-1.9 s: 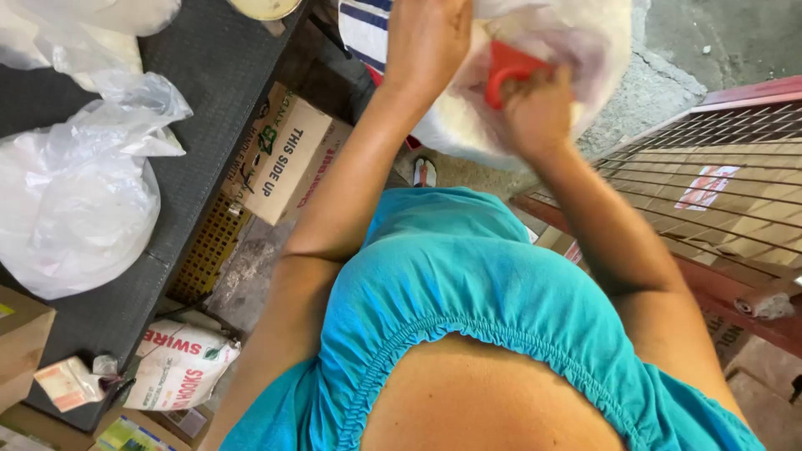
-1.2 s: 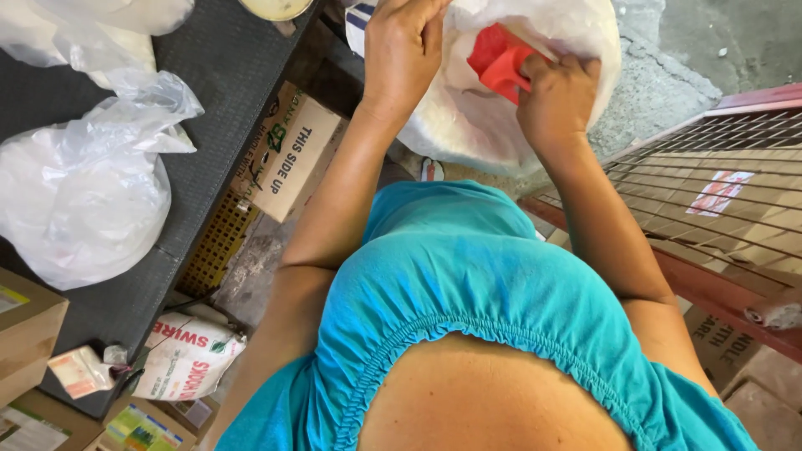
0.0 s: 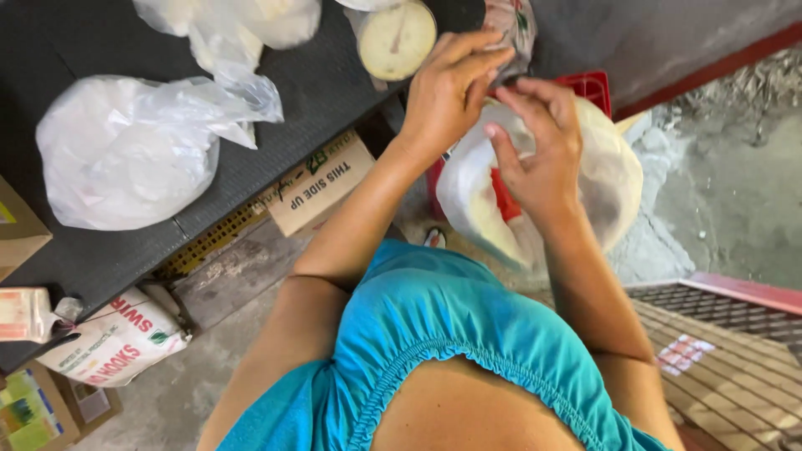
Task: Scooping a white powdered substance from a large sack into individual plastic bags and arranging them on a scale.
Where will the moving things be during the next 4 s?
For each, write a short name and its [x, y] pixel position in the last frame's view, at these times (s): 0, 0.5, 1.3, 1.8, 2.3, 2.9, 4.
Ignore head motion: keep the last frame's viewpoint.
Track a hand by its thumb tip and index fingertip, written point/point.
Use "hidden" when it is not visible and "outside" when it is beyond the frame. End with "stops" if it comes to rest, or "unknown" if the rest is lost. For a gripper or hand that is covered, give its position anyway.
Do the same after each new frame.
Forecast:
clear plastic bag filled with white powder: hidden outside hidden hidden [328, 90] [343, 91] [335, 91]
left hand: [486, 73]/[506, 49] outside unknown
right hand: [493, 124]/[506, 88] outside unknown

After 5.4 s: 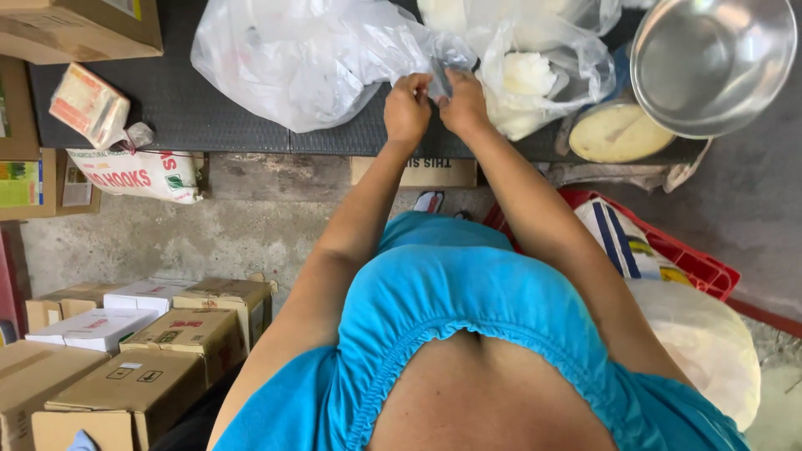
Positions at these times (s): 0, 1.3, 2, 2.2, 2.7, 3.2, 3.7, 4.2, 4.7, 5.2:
thin clear plastic bag: [440, 79] [581, 161] [700, 389] [703, 418] [715, 450] [715, 417] [658, 355] [711, 357] outside outside
left hand: [424, 88]/[427, 77] [544, 207]/[535, 188] [734, 377]/[764, 369] [736, 403]/[754, 399] [768, 443]/[760, 433] [777, 422]/[773, 411] [775, 352]/[757, 351] [787, 302]/[770, 292] outside outside
right hand: [442, 94]/[446, 69] [599, 161]/[610, 148] [693, 369]/[702, 363] [699, 397]/[707, 391] [739, 413]/[731, 405] [772, 404]/[758, 390] [728, 341]/[696, 350] [797, 385]/[796, 369] outside outside

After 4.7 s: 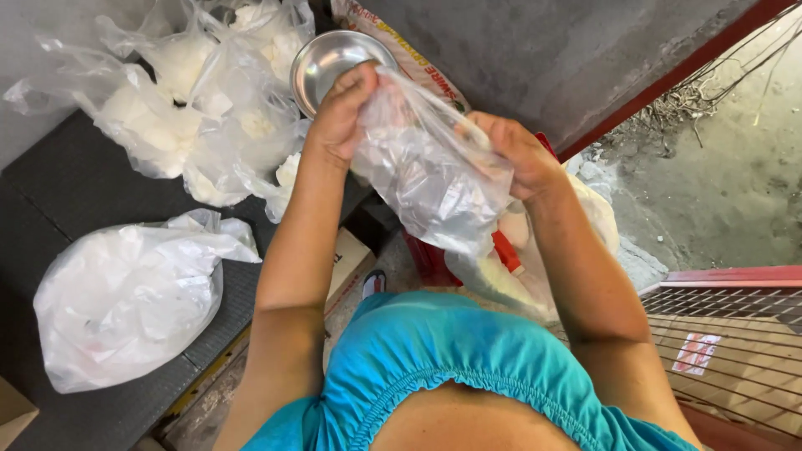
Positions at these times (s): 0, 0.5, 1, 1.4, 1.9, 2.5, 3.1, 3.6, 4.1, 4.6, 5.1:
thin clear plastic bag: [432, 165] [438, 117] [380, 121] [391, 27] [378, 18] [362, 44] [370, 36] [381, 40] [358, 57] [368, 57] [360, 76]
left hand: [376, 78]/[393, 85] [353, 62]/[389, 77] [297, 25]/[302, 22] [394, 51]/[365, 55] [323, 54]/[320, 34] [313, 90]/[302, 89] [371, 89]/[373, 86] [309, 64]/[312, 36] [305, 70]/[310, 55] [359, 66]/[363, 49] [340, 107]/[342, 89]
right hand: [496, 132]/[475, 134] [566, 43]/[548, 70] [437, 73]/[432, 97] [421, 45]/outside [400, 30]/[410, 16] [379, 54]/[403, 27] [387, 105]/[364, 7] [382, 72]/[392, 50] [377, 94]/[385, 36] [386, 64]/[397, 9] [394, 113]/[393, 74]

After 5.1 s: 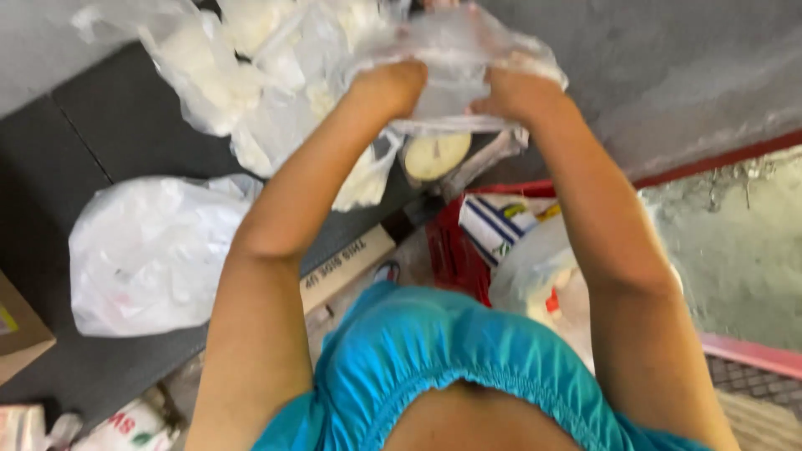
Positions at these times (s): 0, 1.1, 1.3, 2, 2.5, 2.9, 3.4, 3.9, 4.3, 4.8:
red plastic scoop: [553, 301] [553, 301] [553, 301] [553, 301] [553, 301] [553, 301] [553, 301] [553, 301] [553, 301] [562, 271]
thin clear plastic bag: [454, 69] [445, 81] [442, 88] [447, 91] [456, 108] [452, 106] [450, 127] [402, 106] stops
left hand: [422, 97]/[429, 76] [434, 111]/[447, 100] [408, 107]/[414, 78] [409, 109]/[434, 95] [429, 112]/[433, 111] [431, 128]/[436, 130] [459, 109]/[464, 106] [589, 268]/[605, 257] [578, 283]/[602, 264] [558, 253]/[594, 238]
right hand: [471, 113]/[481, 70] [455, 141]/[448, 41] [459, 141]/[441, 67] [467, 137]/[473, 34] [468, 127]/[466, 66] [457, 132]/[476, 110] [477, 123]/[472, 104] [583, 281]/[615, 256] [575, 303]/[586, 285] [555, 280]/[567, 264]

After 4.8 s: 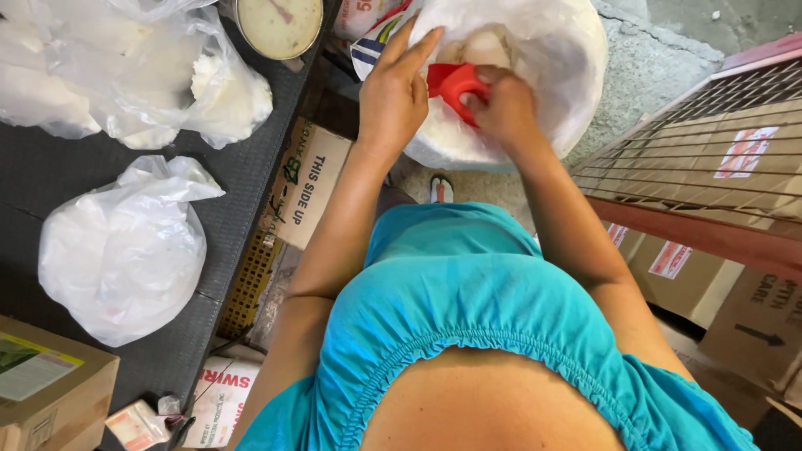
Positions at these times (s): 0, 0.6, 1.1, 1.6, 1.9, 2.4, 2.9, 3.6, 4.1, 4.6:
red plastic scoop: [457, 88] [499, 75] [500, 79] [474, 74] [464, 101] [465, 90] [468, 70] [474, 67] [466, 73] [458, 66]
left hand: [416, 76]/[437, 30] [415, 74]/[433, 27] [410, 74]/[430, 29] [412, 69]/[430, 26] [408, 75]/[430, 32] [403, 77]/[426, 35] [410, 64]/[431, 18] [397, 64]/[413, 21] [421, 72]/[446, 23] [416, 73]/[437, 28]
right hand: [469, 101]/[476, 73] [499, 98]/[499, 85] [505, 82]/[510, 60] [488, 90]/[506, 71] [467, 98]/[484, 80] [473, 79]/[488, 76] [478, 83]/[496, 69] [487, 83]/[502, 73] [470, 85]/[485, 76] [462, 74]/[476, 68]

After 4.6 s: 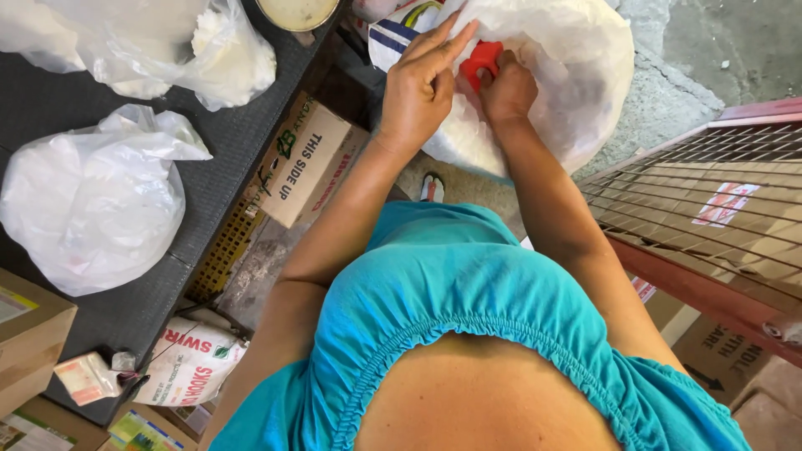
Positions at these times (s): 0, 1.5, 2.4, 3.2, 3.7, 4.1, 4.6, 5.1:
red plastic scoop: [481, 63] outside outside outside outside outside outside outside
left hand: [442, 63]/[472, 19] outside [179, 12]/outside [171, 8]/outside [168, 3]/outside stops
right hand: [483, 71]/[498, 67] [364, 42]/[384, 42] outside outside outside outside outside outside

